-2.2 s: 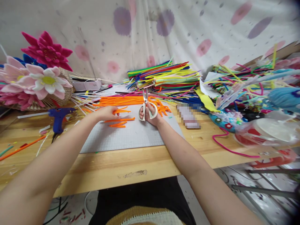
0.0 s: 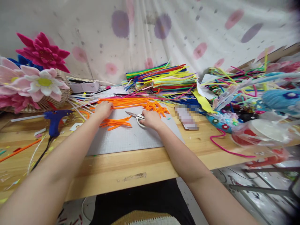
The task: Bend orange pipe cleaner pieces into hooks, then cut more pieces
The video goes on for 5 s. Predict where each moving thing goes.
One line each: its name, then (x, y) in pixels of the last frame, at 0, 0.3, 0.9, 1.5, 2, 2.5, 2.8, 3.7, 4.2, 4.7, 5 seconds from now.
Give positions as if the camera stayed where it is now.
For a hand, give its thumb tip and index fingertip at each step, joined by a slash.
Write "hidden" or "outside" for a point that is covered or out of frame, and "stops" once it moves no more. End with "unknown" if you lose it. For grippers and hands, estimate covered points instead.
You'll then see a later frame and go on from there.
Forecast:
long orange pipe cleaner: hidden hidden (117, 104) (114, 84) (119, 97) (121, 100) (130, 106) (132, 96) stops
left hand: (112, 109)/(112, 108) (110, 106)/(112, 105) (109, 103)/(112, 102) (108, 97)/(111, 101) (122, 109)/(124, 112) (122, 111)/(122, 115) (128, 116)/(129, 121) (126, 115)/(126, 119) (127, 117)/(126, 118) (124, 113)/(127, 117) (124, 117)/(126, 117)
right hand: (140, 120)/(143, 117) (143, 120)/(141, 116) (128, 103)/(126, 101) (123, 93)/(124, 95) (121, 106)/(124, 107) (117, 112)/(119, 112) (126, 102)/(131, 106) (124, 108)/(127, 112) (125, 107)/(130, 111) (125, 108)/(129, 113) (124, 110)/(127, 114)

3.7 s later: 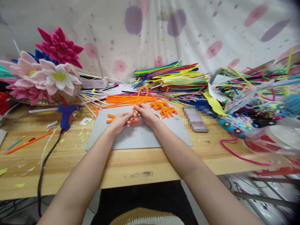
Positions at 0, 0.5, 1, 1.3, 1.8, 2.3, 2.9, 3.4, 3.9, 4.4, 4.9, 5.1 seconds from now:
white-handled scissors: (147, 118) (147, 118) (147, 118) (147, 118) (147, 118) (147, 118) (147, 118) (147, 118) (150, 113) (153, 109) (154, 107) (155, 105)
long orange pipe cleaner: (142, 94) (142, 95) (143, 98) (142, 96) (142, 97) (140, 97) (139, 109) (129, 108) (127, 108) (127, 109) (134, 109) (136, 109)
left hand: (135, 113)/(134, 117) (136, 114)/(135, 115) (132, 110)/(135, 114) (132, 114)/(134, 115) (133, 114)/(134, 113) (132, 114)/(135, 115) (134, 118)/(129, 120) (123, 114)/(122, 116) (121, 114)/(121, 115) (121, 115)/(120, 116) (124, 116)/(124, 116) (126, 117)/(126, 118)
right hand: (133, 105)/(136, 110) (134, 104)/(138, 109) (134, 105)/(138, 111) (133, 107)/(135, 111) (134, 106)/(138, 112) (133, 109)/(135, 113) (147, 100)/(151, 103) (149, 116)/(152, 113) (151, 117)/(154, 118) (157, 100)/(146, 113) (159, 99)/(145, 112) (162, 98)/(147, 110)

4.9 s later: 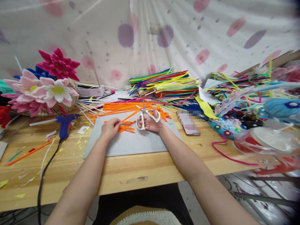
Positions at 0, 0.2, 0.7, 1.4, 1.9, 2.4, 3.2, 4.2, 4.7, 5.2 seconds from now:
white-handled scissors: (146, 116) (147, 114) (148, 114) (147, 115) (146, 115) (142, 120) stops
long orange pipe cleaner: (130, 116) (132, 115) (132, 116) (112, 115) hidden hidden hidden hidden hidden hidden
long orange pipe cleaner: hidden hidden hidden hidden hidden (110, 111) (132, 102) (131, 109) (131, 109) (122, 114)
left hand: (121, 123)/(121, 123) (122, 124)/(122, 124) (122, 124)/(122, 125) (107, 119)/(108, 118) (111, 114)/(110, 113) (107, 107)/(106, 106) (122, 116)/(127, 115) (134, 120)/(135, 123) (133, 120)/(135, 122) (116, 115)/(122, 118)
right hand: (152, 106)/(140, 119) (155, 105)/(141, 117) (153, 106)/(145, 116) (151, 107)/(143, 117) (141, 117)/(143, 120) (144, 122)/(145, 121) (141, 108)/(141, 111) (134, 113)/(134, 116) (133, 114)/(134, 117) (145, 120)/(145, 118)

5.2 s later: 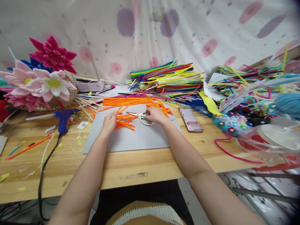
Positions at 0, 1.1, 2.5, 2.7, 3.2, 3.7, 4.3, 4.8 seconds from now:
left hand: (116, 110)/(121, 114) (111, 113)/(113, 117) stops
right hand: (145, 116)/(146, 114) (138, 109)/(133, 121) (196, 116)/(195, 108) (194, 116)/(193, 108) (191, 114)/(188, 108) (193, 115)/(190, 109) (199, 121)/(196, 115) (202, 129)/(195, 126)

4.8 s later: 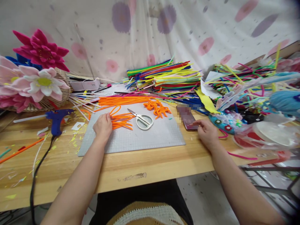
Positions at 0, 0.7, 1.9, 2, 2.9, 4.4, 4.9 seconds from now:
white-handled scissors: (141, 119) (141, 119) (140, 115) (138, 118) (135, 109) (150, 117) (150, 117)
long orange pipe cleaner: (115, 110) (118, 110) (117, 109) (117, 110) (127, 111) hidden hidden
left hand: (108, 114)/(109, 117) (111, 114)/(113, 118) (112, 115)/(115, 118) (112, 115)/(115, 118) (122, 118)/(124, 121) (113, 116)/(114, 113) (112, 116)/(114, 113)
right hand: (200, 127)/(193, 124) (167, 116)/(165, 114) (143, 107)/(134, 123) (142, 107)/(132, 124) (140, 104)/(133, 113) (178, 115)/(193, 104) (179, 116)/(193, 105)

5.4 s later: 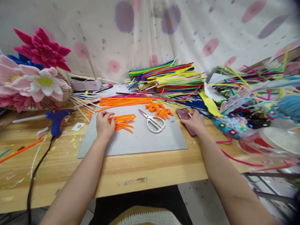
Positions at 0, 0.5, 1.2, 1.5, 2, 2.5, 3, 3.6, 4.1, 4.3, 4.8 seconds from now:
long orange pipe cleaner: hidden hidden hidden hidden (122, 98) (129, 99) (128, 103) (129, 103) (132, 107) (133, 108) (135, 109)
left hand: (113, 117)/(114, 114) (113, 117)/(115, 114) (115, 111)/(115, 108) (118, 107)/(118, 106) (110, 105)/(113, 102) (121, 107)/(121, 108) (130, 114)/(132, 115) (132, 115)/(133, 117) (132, 115)/(134, 118) (129, 114)/(133, 118) (127, 114)/(129, 120)
right hand: (180, 120)/(192, 110) (180, 120)/(192, 108) (148, 121)/(149, 119) (141, 125)/(142, 123) (143, 118)/(141, 109) (143, 99)/(141, 99) (131, 106)/(133, 107) (133, 104)/(135, 105) (134, 105)/(136, 106) (136, 104)/(138, 106) (138, 104)/(140, 105)

